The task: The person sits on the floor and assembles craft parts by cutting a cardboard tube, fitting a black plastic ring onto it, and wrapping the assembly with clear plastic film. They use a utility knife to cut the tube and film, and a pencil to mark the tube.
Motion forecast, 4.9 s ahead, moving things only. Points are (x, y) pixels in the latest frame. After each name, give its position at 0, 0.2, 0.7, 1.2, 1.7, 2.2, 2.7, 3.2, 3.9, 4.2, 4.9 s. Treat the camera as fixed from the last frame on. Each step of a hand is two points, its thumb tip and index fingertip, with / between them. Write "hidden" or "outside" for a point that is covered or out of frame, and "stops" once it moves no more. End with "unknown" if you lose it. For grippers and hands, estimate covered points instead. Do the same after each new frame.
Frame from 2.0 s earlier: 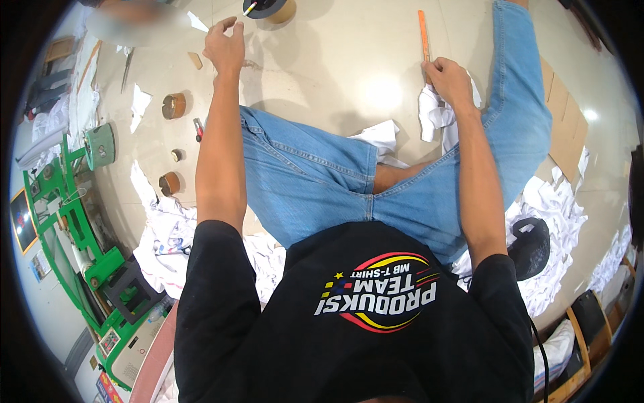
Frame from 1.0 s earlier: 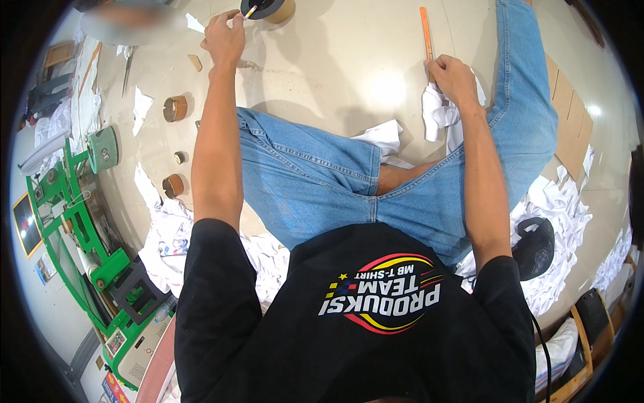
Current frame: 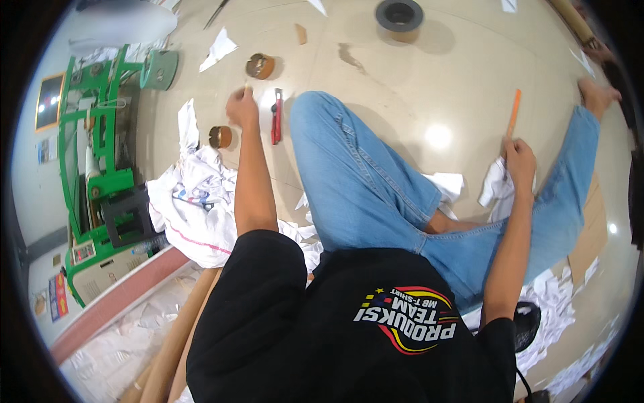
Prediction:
black plastic flanged ring: (399, 14) (399, 14) (399, 14) (399, 14) (399, 14) (399, 14) (410, 30) (446, 70) (446, 70) (427, 68) (427, 73)
short cardboard tube: (401, 34) (401, 34) (401, 34) (401, 34) (401, 34) (401, 34) (413, 46) hidden hidden hidden hidden
cigarette: (237, 117) (220, 135) (219, 143) (220, 147) (218, 141) stops
left hand: (248, 88)/(244, 91) (222, 138)/(221, 140) (221, 149)/(218, 148) (223, 153)/(220, 151) (234, 103)/(218, 110) outside (421, 21)/(400, 10) outside (448, 13)/outside (458, 62)/(440, 38) (410, 74)/(399, 58)

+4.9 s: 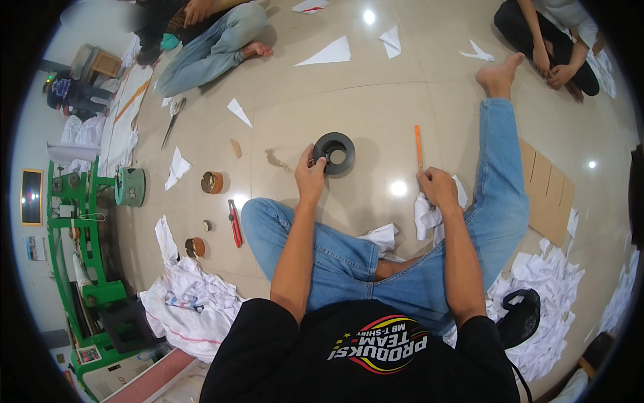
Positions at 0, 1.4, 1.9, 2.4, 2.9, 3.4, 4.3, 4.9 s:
black plastic flanged ring: (334, 153) (355, 152) (367, 150) (391, 157) (389, 176) (369, 188) (382, 225) (392, 225)
short cardboard tube: hidden hidden hidden (387, 159) (386, 173) (360, 173) (373, 226) (383, 224)
left hand: (324, 158)/(313, 146) (344, 159)/(351, 159) (330, 154)/(343, 152) (337, 157)/(346, 145) (394, 203)/(364, 153) (363, 173)/(347, 155) (362, 229)/(373, 198) (372, 231)/(386, 204)
right hand: (420, 175)/(426, 183) (360, 170)/(367, 122) (372, 173)/(380, 117) (406, 152)/(387, 143) (416, 166)/(388, 159) (377, 174)/(360, 165) (365, 219)/(378, 200) (374, 244)/(392, 202)

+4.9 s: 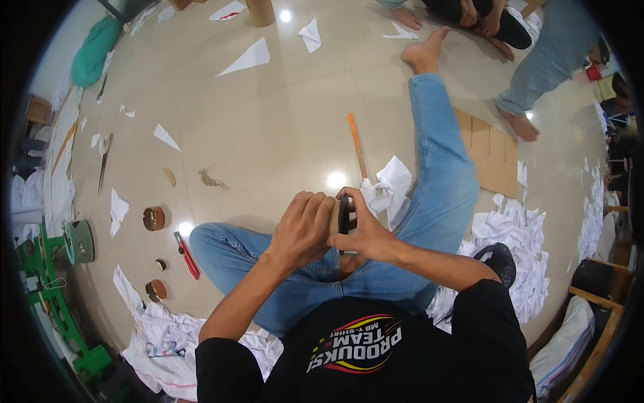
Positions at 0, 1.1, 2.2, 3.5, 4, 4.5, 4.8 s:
black plastic flanged ring: (344, 219) (382, 292) (343, 322) (377, 348) (396, 354) (379, 299) (354, 293)
short cardboard tube: (333, 220) (349, 297) (313, 320) (344, 360) (356, 364) (345, 303) (320, 294)
left hand: (325, 229)/(333, 200) (352, 333)/(325, 330) (312, 325)/(324, 308) (339, 355)/(346, 345) (341, 363)/(335, 356) (313, 305)/(326, 260) (307, 333)/(339, 271)
right hand: (331, 243)/(338, 196) (376, 329)/(367, 274) (361, 344)/(332, 347) (392, 360)/(364, 372) (406, 365)/(372, 375) (391, 335)/(350, 308) (370, 325)/(319, 298)

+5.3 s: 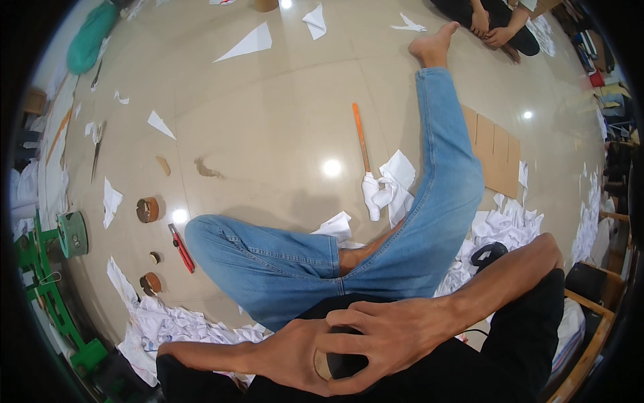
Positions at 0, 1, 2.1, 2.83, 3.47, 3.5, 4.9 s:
black plastic flanged ring: (347, 353) (334, 166) (332, 176) (339, 175) hidden hidden (349, 172)
short cardboard tube: (322, 361) (257, 156) stops
clear plastic film sheet: hidden hidden hidden (462, 302) (352, 199) (349, 196) (340, 201)
left hand: (339, 387)/(350, 342) (310, 190)/(276, 137) (337, 190)/(324, 147) (347, 196)/(323, 153) (346, 181)/(343, 160) (342, 178)/(340, 161) (337, 183)/(331, 181)
right hand: (373, 370)/(334, 372) (326, 189)/(349, 160) (423, 311)/(434, 312) (481, 293)/(480, 293) (365, 151)/(362, 133) (360, 153)/(356, 133) (349, 174)/(350, 172)

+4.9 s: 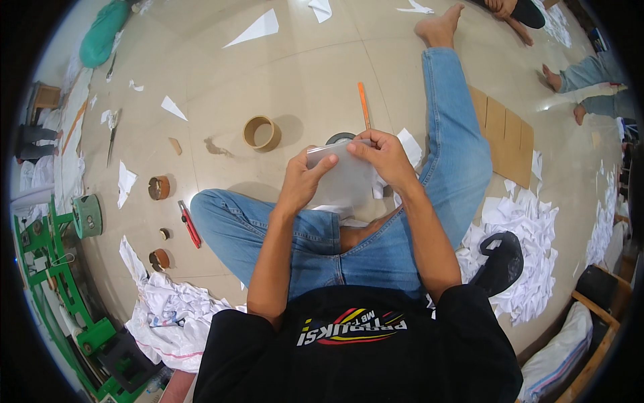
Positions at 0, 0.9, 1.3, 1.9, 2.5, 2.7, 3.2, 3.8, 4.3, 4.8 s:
black plastic flanged ring: (343, 140) (343, 140) (343, 140) (343, 140) (343, 140) (343, 140) (343, 140) (343, 140) (343, 146) (335, 120)
clear plastic film sheet: (340, 176) (343, 188) (346, 195) (351, 167) (353, 173) (345, 174) (350, 167) (357, 167) (359, 167) (346, 134)
left hand: (336, 157)/(332, 157) (330, 155)/(328, 157) (333, 165)/(331, 171) (334, 142)/(330, 138) (346, 163)/(349, 142) (344, 162)/(337, 137) (345, 164)/(338, 139) (357, 167)/(346, 139) (363, 166)/(344, 138) (353, 141)/(335, 111)
right hand: (349, 148)/(351, 148) (336, 161)/(336, 162) (343, 168)/(347, 177) (358, 140)/(361, 147) (355, 144)/(356, 146) (348, 143)/(351, 146) (347, 142)/(349, 151) (358, 142)/(355, 152) (364, 139)/(358, 147) (355, 116)/(351, 124)

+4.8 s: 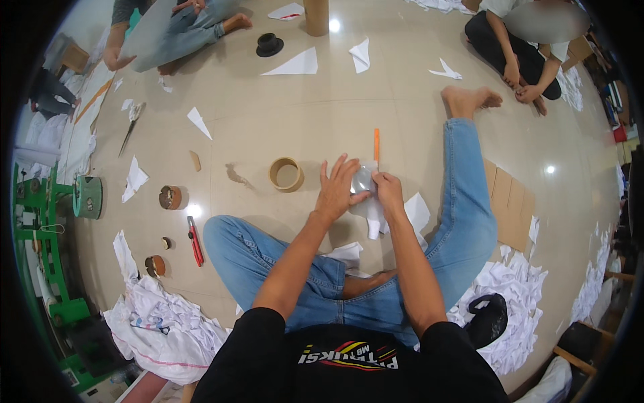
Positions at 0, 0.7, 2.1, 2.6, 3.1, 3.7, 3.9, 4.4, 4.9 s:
clear plastic film sheet: (362, 187) (361, 190) (358, 184) (355, 185) (350, 185) (353, 191) (354, 191) (354, 196) (343, 209)
left hand: (368, 196)/(356, 165) (365, 196)/(355, 164) (363, 190)/(353, 165) (359, 189)/(350, 164) (352, 195)/(340, 157) (350, 189)/(353, 177) (348, 184)/(338, 169) (346, 186)/(339, 178) (340, 204)/(338, 198)
right hand: (373, 172)/(368, 179) (373, 170)/(367, 178) (354, 191)/(370, 167) (355, 188)/(361, 160) (352, 187)/(355, 165) (355, 191)/(360, 161) (361, 188)/(370, 156) (367, 187)/(378, 169) (350, 202)/(351, 189)

